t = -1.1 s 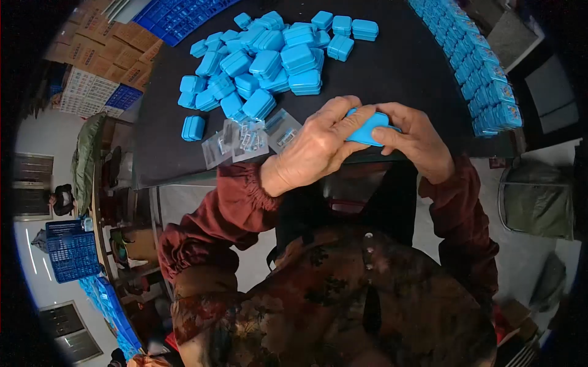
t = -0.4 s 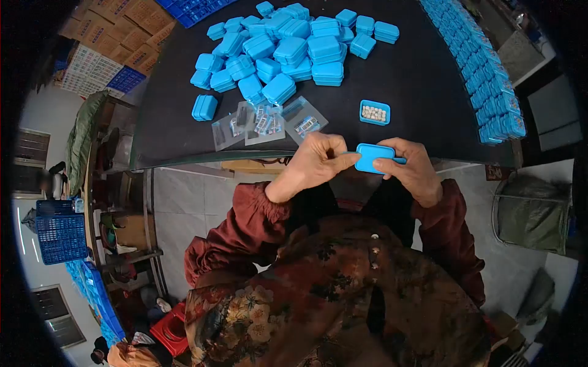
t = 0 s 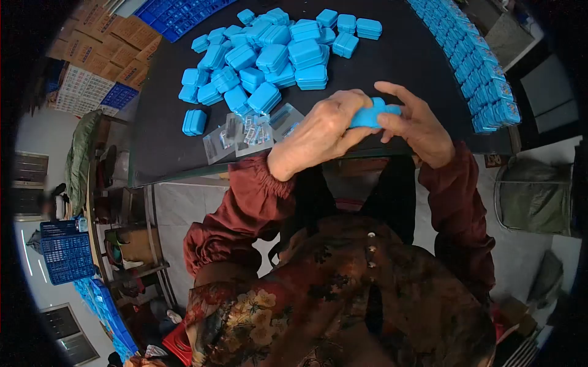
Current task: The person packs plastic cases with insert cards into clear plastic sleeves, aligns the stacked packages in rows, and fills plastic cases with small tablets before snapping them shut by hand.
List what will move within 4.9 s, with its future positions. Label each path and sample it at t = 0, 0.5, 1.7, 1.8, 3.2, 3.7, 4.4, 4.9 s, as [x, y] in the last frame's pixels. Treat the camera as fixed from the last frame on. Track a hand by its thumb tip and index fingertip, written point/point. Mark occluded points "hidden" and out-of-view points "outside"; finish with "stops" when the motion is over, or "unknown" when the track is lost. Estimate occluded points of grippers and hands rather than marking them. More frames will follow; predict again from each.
blue plastic case lid with tab: [369, 116] [369, 106] [365, 111] [365, 111] [373, 113] [351, 174] [382, 195] [397, 193]
blue plastic case base with tablets: [376, 102] [367, 119] [366, 121] [367, 120] [367, 103] [351, 157] [376, 177] [391, 177]
left hand: [371, 138]/[375, 111] [364, 118]/[372, 96] [362, 121]/[369, 99] [361, 120]/[368, 98] [376, 128]/[377, 103] [363, 187]/[363, 144] [376, 187]/[369, 160] [379, 199]/[381, 161]
right hand: [376, 122]/[377, 95] [370, 127]/[387, 80] [365, 131]/[372, 93] [364, 122]/[373, 85] [384, 128]/[390, 85] [355, 193]/[350, 147] [401, 141]/[374, 143] [401, 144]/[394, 133]

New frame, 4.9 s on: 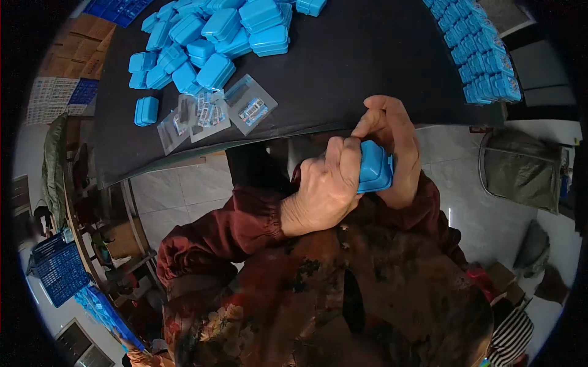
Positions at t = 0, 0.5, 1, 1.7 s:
blue plastic case lid with tab: [377, 180] [374, 159] [301, 102] [360, 152]
blue plastic case base with tablets: [369, 161] [371, 136] [308, 80] [348, 132]
left hand: [356, 183]/[357, 140] [359, 152]/[360, 114] [302, 105]/[314, 61] [357, 145]/[339, 111]
right hand: [382, 121]/[373, 106] [376, 87]/[362, 85] [327, 115]/[320, 70] [403, 93]/[358, 73]

